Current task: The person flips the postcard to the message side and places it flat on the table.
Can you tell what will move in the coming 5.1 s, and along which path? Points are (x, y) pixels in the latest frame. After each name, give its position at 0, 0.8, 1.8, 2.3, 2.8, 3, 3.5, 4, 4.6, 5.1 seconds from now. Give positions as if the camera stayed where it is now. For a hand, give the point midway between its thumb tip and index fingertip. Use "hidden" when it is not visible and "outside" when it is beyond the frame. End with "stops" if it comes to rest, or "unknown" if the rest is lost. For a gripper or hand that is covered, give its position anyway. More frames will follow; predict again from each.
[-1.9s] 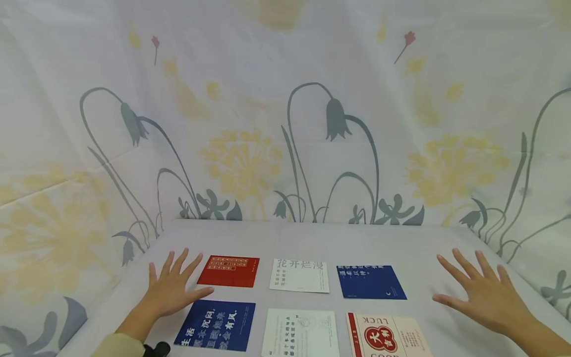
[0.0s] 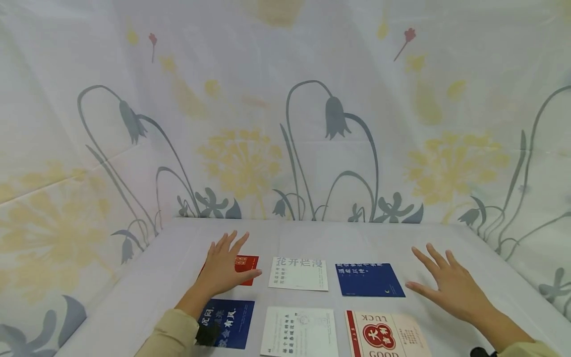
left hand: (257, 252) (287, 248) (320, 253) (335, 264) (347, 273) (348, 276) (353, 282) (352, 284) (348, 275) (347, 272)
right hand: (411, 264) (401, 258) (389, 257) (383, 262) (382, 268) (382, 270) (382, 277) (382, 282) (383, 274) (388, 268)

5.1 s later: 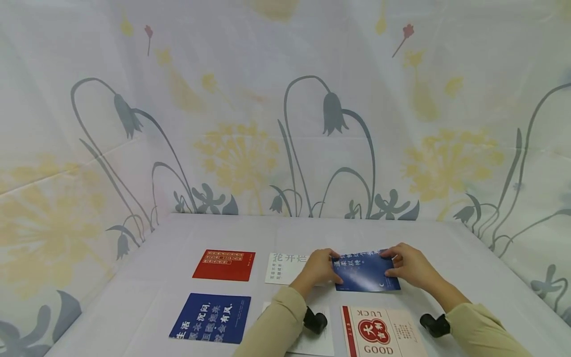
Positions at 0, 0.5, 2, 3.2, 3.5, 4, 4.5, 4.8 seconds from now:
blue postcard with white text and moon: (366, 272) (365, 267) (365, 247) (366, 244) (366, 245) stops
left hand: (343, 269) (340, 261) (336, 244) (336, 243) (336, 242) (338, 243) stops
right hand: (384, 265) (386, 263) (394, 245) (398, 240) stops

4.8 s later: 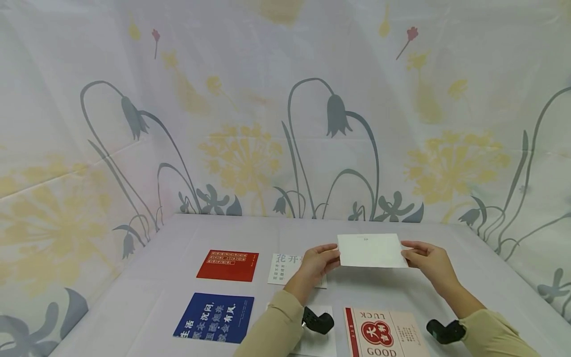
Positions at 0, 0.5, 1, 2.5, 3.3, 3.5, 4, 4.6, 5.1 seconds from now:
blue postcard with white text and moon: (370, 251) (370, 255) (368, 264) (368, 275) stops
left hand: (341, 248) (340, 253) (340, 262) (338, 269) (348, 270) (349, 276) (357, 301) (357, 332) (359, 337)
right hand: (402, 245) (401, 250) (400, 260) (398, 276) (392, 273) (390, 280) (396, 301) (403, 333) (404, 340)

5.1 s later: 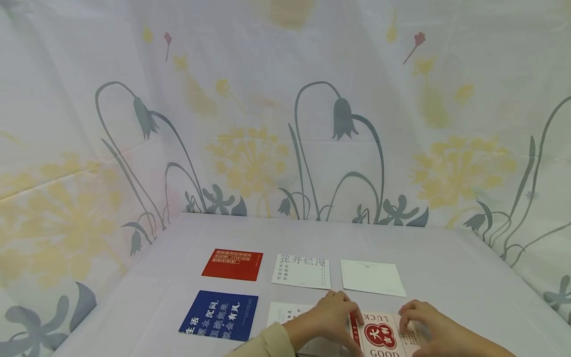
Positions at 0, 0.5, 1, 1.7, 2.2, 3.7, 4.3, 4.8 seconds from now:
red and cream GOOD LUCK postcard: (388, 337) (389, 337) (389, 331) (388, 311) (387, 300) (386, 310) (387, 322) (387, 328)
left hand: (362, 339) (361, 334) (362, 326) (355, 292) (352, 288) (350, 295) (352, 305) (351, 312)
right hand: (407, 343) (404, 341) (406, 327) (416, 295) (420, 296) (419, 298) (420, 313) (421, 323)

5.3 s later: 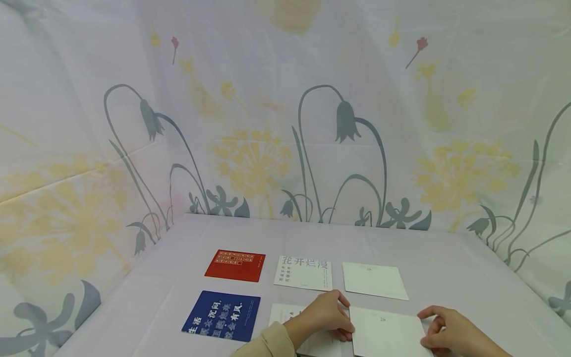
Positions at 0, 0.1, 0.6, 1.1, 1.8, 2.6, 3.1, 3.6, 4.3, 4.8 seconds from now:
left hand: (354, 318) (354, 318) (354, 317) (351, 308) (335, 296) (316, 284) (300, 276) (293, 268) (286, 261) (287, 259)
right hand: (422, 330) (422, 331) (423, 330) (412, 318) (384, 298) (355, 285) (342, 279) (335, 271) (325, 266) (321, 265)

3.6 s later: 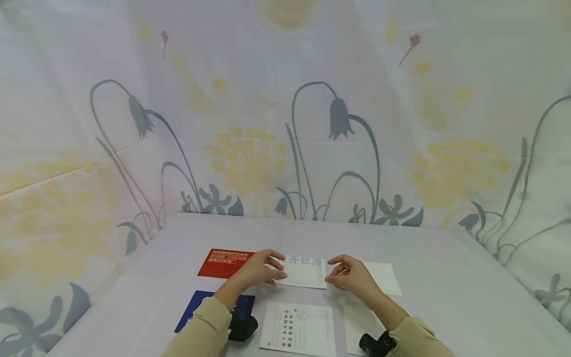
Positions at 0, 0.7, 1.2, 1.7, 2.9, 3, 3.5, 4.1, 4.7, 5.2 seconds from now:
white postcard with large gray characters: (299, 271) (299, 271) (299, 271) (299, 271) (299, 267) (299, 266) (298, 264) (299, 252) (299, 245) (298, 244)
left hand: (288, 267) (280, 260) (281, 257) (281, 267) (282, 265) (281, 264) (280, 257) (276, 247) (275, 241) (273, 242)
right hand: (329, 269) (319, 264) (315, 263) (317, 272) (318, 268) (318, 268) (318, 266) (324, 249) (328, 244) (328, 245)

